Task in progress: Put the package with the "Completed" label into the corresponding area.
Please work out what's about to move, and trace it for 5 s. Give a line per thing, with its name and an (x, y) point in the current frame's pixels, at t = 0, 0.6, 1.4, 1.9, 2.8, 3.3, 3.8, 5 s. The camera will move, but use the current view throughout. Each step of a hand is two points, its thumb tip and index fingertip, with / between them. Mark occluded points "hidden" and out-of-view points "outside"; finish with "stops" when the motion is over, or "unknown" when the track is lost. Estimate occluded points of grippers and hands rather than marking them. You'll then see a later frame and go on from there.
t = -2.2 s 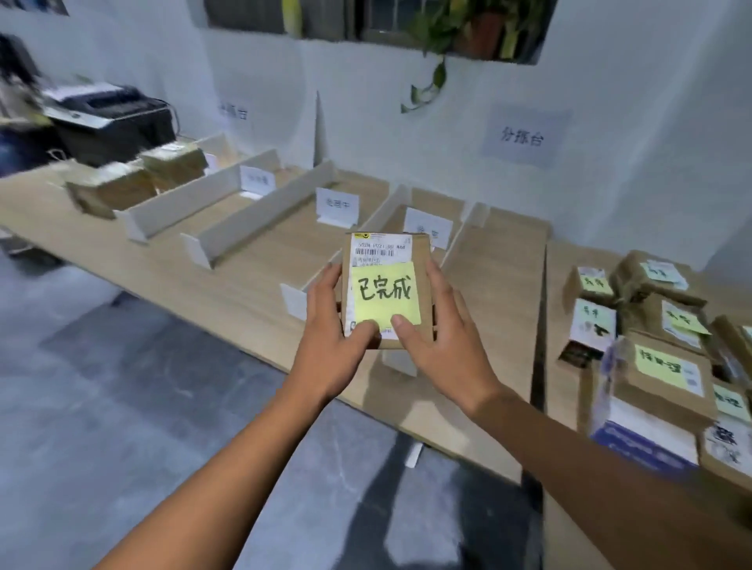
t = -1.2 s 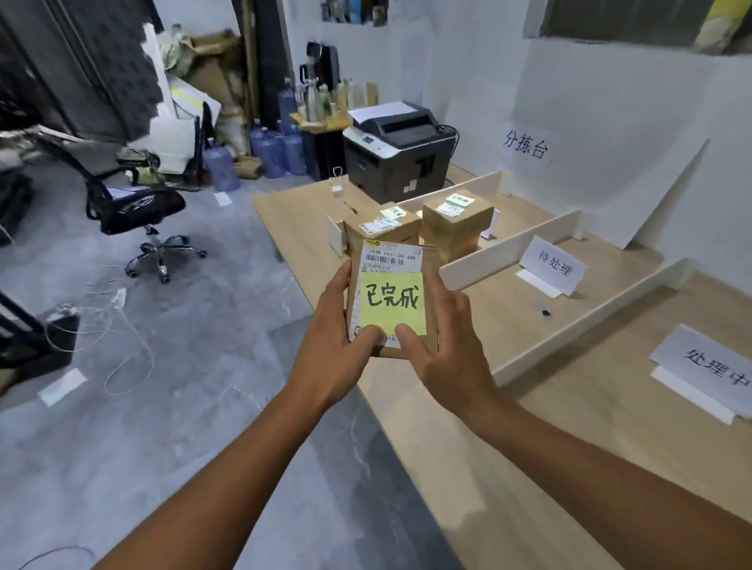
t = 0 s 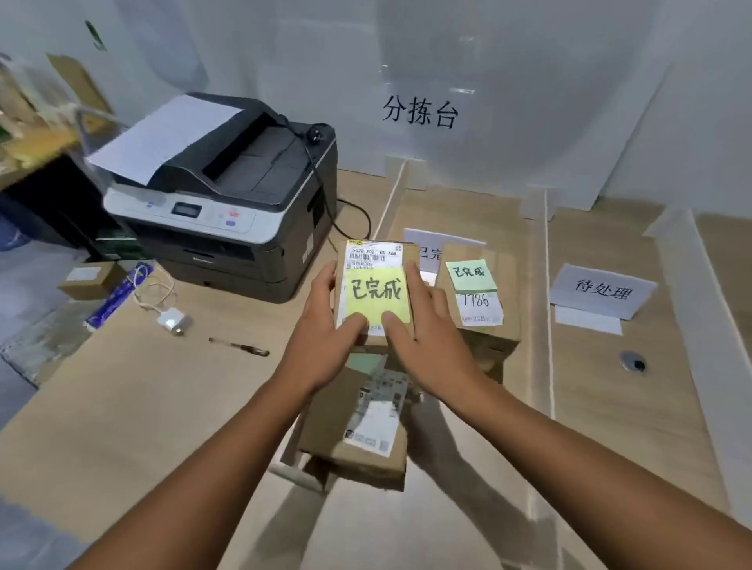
small cardboard box with yellow Completed note: (376, 294) (396, 253) (404, 276) stops
left hand: (364, 323)/(349, 261) (383, 266)/(385, 233) outside unknown
right hand: (387, 309)/(414, 253) (399, 265)/(422, 234) outside unknown

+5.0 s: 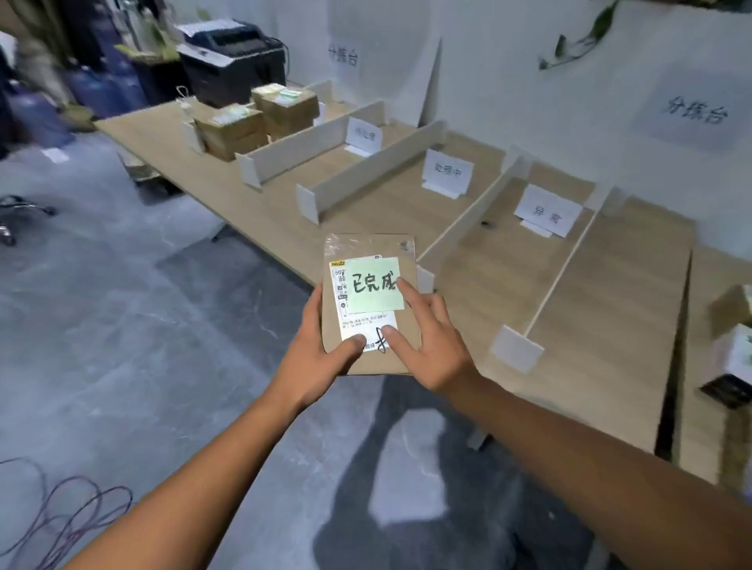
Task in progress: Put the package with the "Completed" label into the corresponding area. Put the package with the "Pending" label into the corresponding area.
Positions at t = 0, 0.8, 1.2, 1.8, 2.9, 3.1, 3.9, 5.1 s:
taped cardboard box with green Completed note: (370, 303) (153, 69) (155, 60) (219, 82) (229, 97) stops
left hand: (363, 339)/(331, 278) (150, 73)/(118, 43) (146, 63)/(135, 50) (207, 78)/(212, 72) (198, 86)/(237, 88) (190, 121)/(236, 117) (486, 262)/(552, 253) outside
right hand: (386, 329)/(401, 276) (169, 80)/(172, 56) (159, 63)/(167, 48) (215, 79)/(228, 72) (203, 95)/(224, 93) (178, 128)/(199, 125) (463, 287)/(531, 295) outside

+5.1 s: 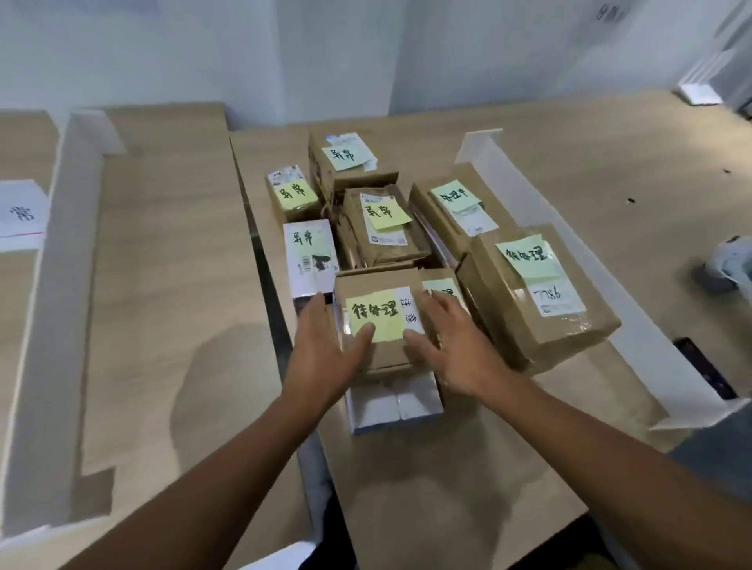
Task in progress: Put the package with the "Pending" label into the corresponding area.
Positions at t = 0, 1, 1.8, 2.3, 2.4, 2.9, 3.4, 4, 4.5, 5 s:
flat cardboard box with yellow Pending note: (382, 320) outside hidden hidden hidden hidden outside outside outside outside
left hand: (372, 325)/(339, 292) outside unknown
right hand: (406, 329)/(416, 285) outside/(25, 381) unknown

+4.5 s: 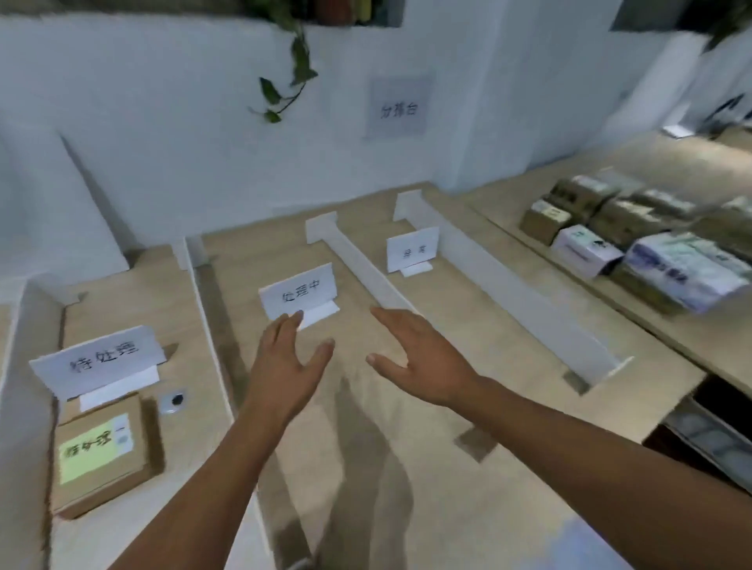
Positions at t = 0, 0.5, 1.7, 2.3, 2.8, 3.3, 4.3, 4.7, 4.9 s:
white and blue box with green Pending note: (684, 270) (684, 270) (684, 270) (690, 267) outside outside outside outside outside
left hand: (327, 340)/(297, 312) outside outside/(727, 251) (698, 265)/(673, 267) outside/(732, 255) outside outside outside outside
right hand: (370, 353)/(375, 304) outside outside (716, 267)/(698, 252) outside/(751, 228) outside (427, 550)/(369, 495) outside/(145, 495) outside/(135, 503)

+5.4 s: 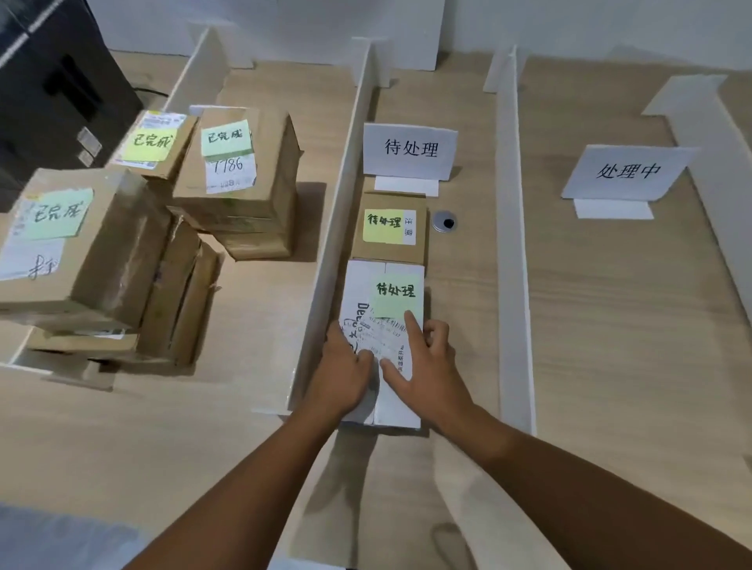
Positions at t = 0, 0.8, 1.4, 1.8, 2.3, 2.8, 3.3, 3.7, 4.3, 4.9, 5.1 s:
white and blue box with green Pending note: (383, 341) (432, 424) stops
left hand: (361, 351)/(355, 328) outside unknown
right hand: (379, 361)/(409, 313) outside unknown

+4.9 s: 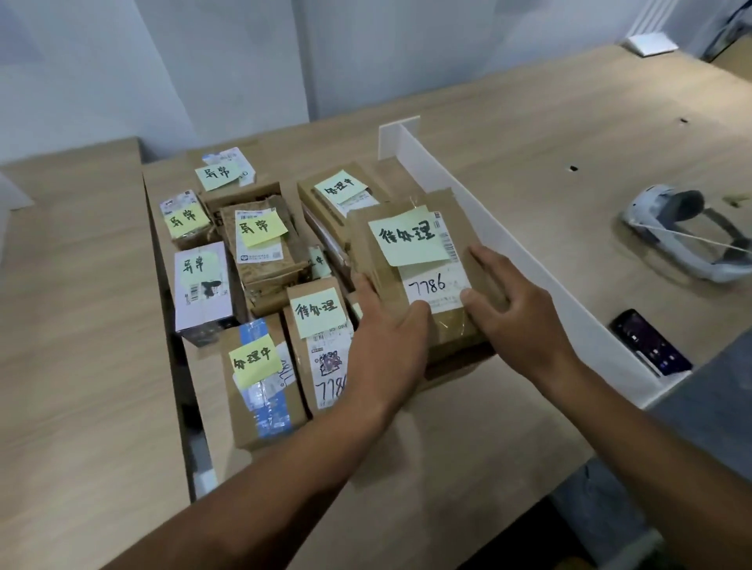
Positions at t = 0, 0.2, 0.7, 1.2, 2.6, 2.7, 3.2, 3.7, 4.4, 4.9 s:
large cardboard box with green Pending note and 7786 label: (425, 270) (415, 282) (400, 263) hidden hidden hidden hidden outside hidden hidden
left hand: (415, 306)/(369, 266) (406, 310)/(362, 278) (387, 300)/(362, 262) outside unknown
right hand: (469, 287)/(475, 243) (455, 298)/(463, 255) (442, 283)/(458, 232) outside unknown

